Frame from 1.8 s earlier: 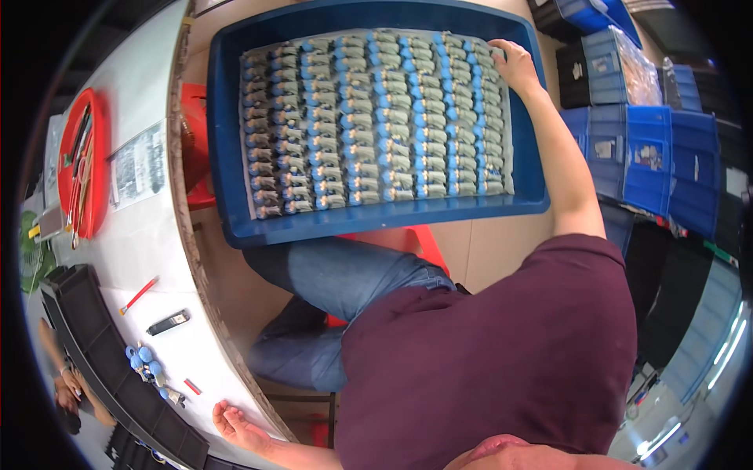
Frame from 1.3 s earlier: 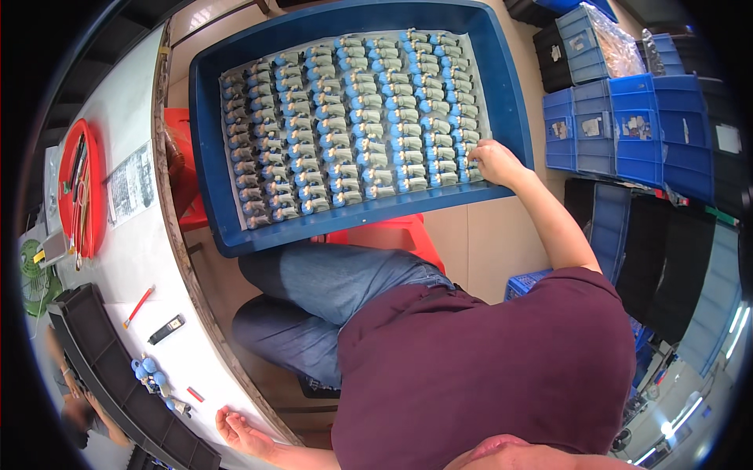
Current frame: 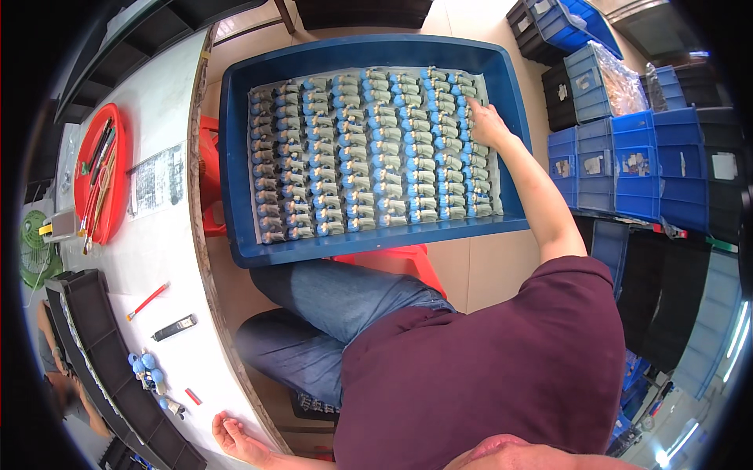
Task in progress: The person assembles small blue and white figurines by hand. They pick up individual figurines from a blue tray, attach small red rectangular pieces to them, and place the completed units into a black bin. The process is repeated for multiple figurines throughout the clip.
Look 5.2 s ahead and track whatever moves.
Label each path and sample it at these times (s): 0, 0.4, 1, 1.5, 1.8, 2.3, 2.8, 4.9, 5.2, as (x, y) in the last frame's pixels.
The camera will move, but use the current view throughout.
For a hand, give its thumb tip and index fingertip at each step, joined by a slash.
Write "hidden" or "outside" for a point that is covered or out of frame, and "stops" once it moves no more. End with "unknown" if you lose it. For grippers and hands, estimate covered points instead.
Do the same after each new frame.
blue-haired figurine: (172, 405) (172, 405) (172, 405) (173, 408) (230, 443) (239, 440) (236, 433) (442, 150) (497, 193)
left hand: (224, 421)/(217, 414) (235, 417)/(229, 413) (204, 422)/(200, 416) (163, 413)/(159, 400) (224, 452)/(209, 437) (232, 449)/(218, 435) (239, 437)/(220, 431) (239, 444)/(229, 431) (235, 439)/(226, 428)
right hand: (481, 128)/(468, 103) (470, 105)/(470, 89) (473, 68)/(491, 69) (318, 159)/(303, 146) (233, 434)/(237, 427) (246, 435)/(233, 420) (251, 418)/(213, 413) (448, 148)/(451, 143) (501, 180)/(501, 176)

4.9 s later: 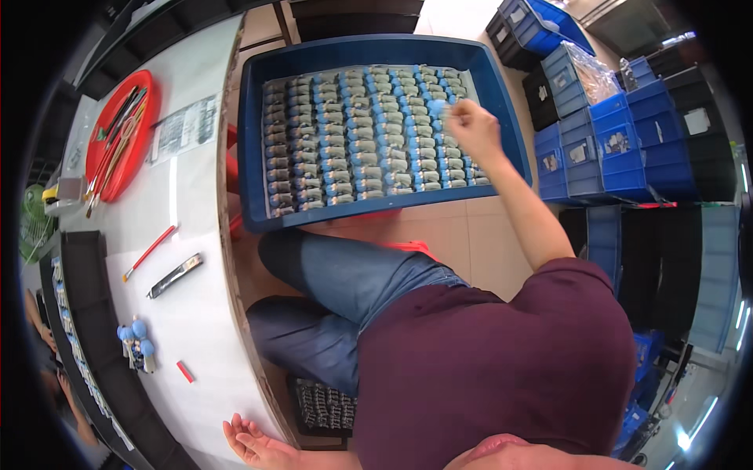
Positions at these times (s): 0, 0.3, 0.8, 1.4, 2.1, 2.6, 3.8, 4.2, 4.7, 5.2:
blue-haired figurine: (445, 112) (493, 168) stops
right hand: (449, 117)/(451, 113) (495, 162)/(495, 159) (494, 158)/(488, 140) (483, 132)/(488, 126) (461, 101)/(474, 111) (454, 75)/(465, 82) (497, 170)/(491, 151) (495, 169)/(489, 147) (497, 168)/(490, 152) (496, 171)/(491, 155)

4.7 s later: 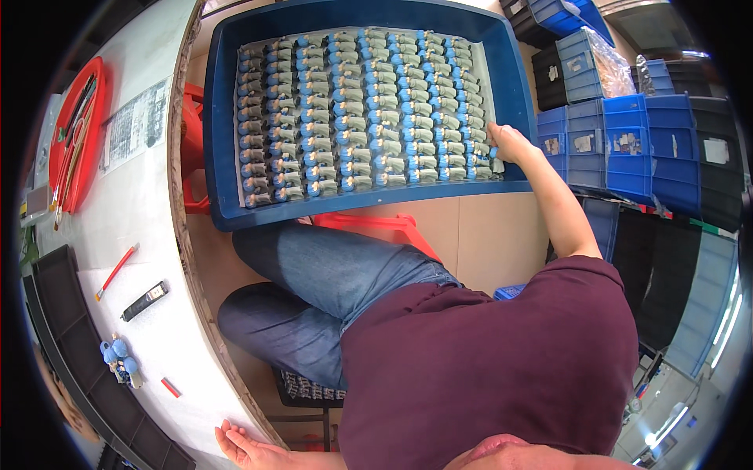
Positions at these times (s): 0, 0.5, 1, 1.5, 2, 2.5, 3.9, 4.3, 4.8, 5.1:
blue-haired figurine: (133, 371) (133, 371) (133, 371) (132, 372) (183, 441) (210, 429) (210, 420) stops
left hand: (227, 434)/(216, 425) (226, 434)/(216, 425) (236, 422)/(223, 417) (135, 373)/(123, 379) (186, 436)/(171, 405) (203, 435)/(191, 415) (203, 435)/(194, 416) (202, 433)/(195, 414) (208, 433)/(194, 418) (211, 432)/(192, 424)
right hand: (499, 152)/(493, 134) (498, 155)/(493, 137) (472, 123)/(471, 107) (274, 410)/(268, 406) (212, 436)/(178, 415) (222, 427)/(189, 424) (207, 411)/(196, 408) (206, 410)/(197, 405) (226, 424)/(192, 405) (229, 415)/(190, 404)

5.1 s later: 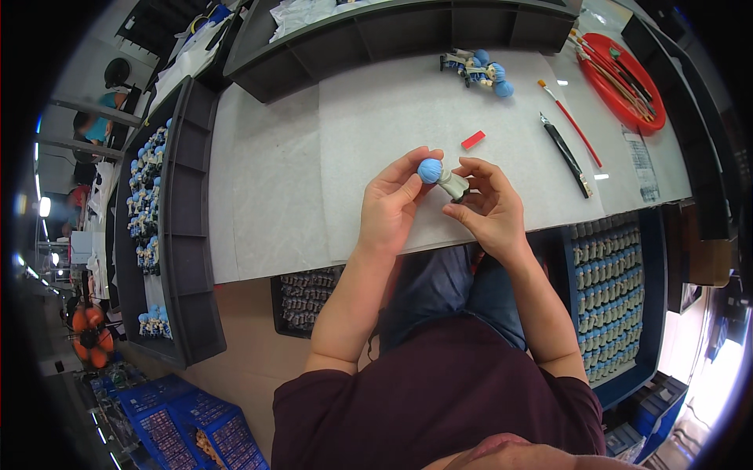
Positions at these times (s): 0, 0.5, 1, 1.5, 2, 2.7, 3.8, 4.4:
blue-haired figurine: (444, 179) (439, 184) (506, 206) (604, 388) (581, 387) hidden hidden hidden
blue-haired figurine: (485, 74) (485, 74) (485, 74) (485, 74) (485, 74) (485, 74) (444, 177) (448, 184)
left hand: (419, 174)/(425, 148) (421, 178)/(426, 153) (470, 201)/(482, 170) (460, 174)/(466, 159) (459, 179)/(466, 164) (462, 104)/(471, 89) (417, 158)/(434, 148) (431, 172)/(435, 152)
right hand: (447, 208)/(461, 160) (444, 214)/(456, 165) (520, 240)/(534, 229) (604, 387)/(606, 387) (582, 388)/(582, 388) (618, 357)/(629, 349) (447, 207)/(452, 167) (453, 209)/(466, 167)

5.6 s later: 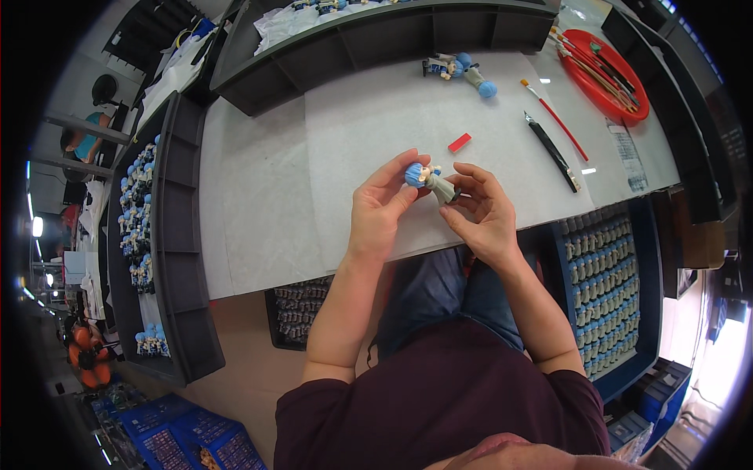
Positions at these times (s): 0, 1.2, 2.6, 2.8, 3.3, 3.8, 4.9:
blue-haired figurine: (431, 182) (453, 199) (458, 208) (462, 209) (464, 211) (465, 210) (459, 199)
small red rectangular piece: (460, 142) (504, 153) (471, 191) (486, 177) (476, 181) (479, 183) (494, 166)
left hand: (417, 186)/(415, 151) (455, 221)/(450, 192) (467, 232)/(456, 202) (467, 234)/(459, 203) (469, 237)/(457, 216) (469, 235)/(460, 211) (446, 212)/(452, 179)
right hand: (444, 210)/(455, 165) (514, 150)/(501, 144) (477, 188)/(492, 187) (484, 181)/(501, 178) (482, 182)/(498, 178) (481, 190)/(496, 188) (509, 175)/(512, 168)

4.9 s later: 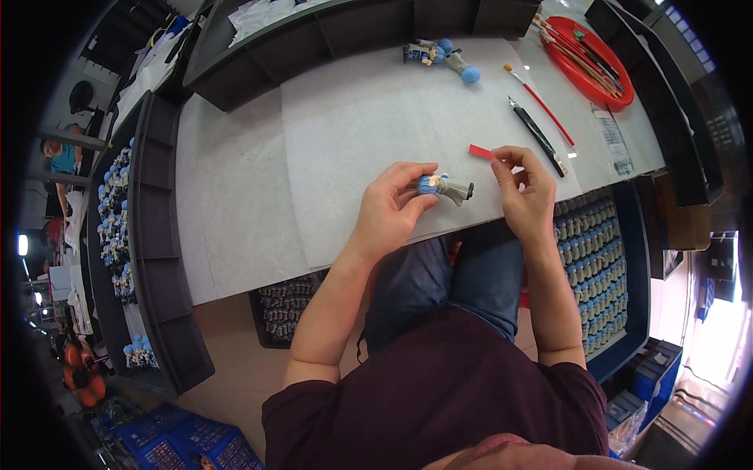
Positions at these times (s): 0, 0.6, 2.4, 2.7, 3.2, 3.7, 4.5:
blue-haired figurine: (444, 187) (442, 187) (632, 321) (596, 352) (585, 355) hidden hidden
blue-haired figurine: (424, 54) (424, 54) (424, 54) (424, 54) (424, 54) (424, 54) (421, 160)
left hand: (432, 200)/(437, 166) (439, 209)/(434, 183) (413, 199)/(416, 168) (404, 191)/(407, 164) (414, 198)/(415, 171) (435, 141)/(441, 123) (411, 143)/(411, 122)
right hand: (496, 161)/(499, 153) (488, 151)/(489, 138) (628, 323)/(632, 324) (594, 349)/(599, 351) (584, 358)/(585, 356) (615, 314)/(625, 305) (446, 184)/(442, 158)

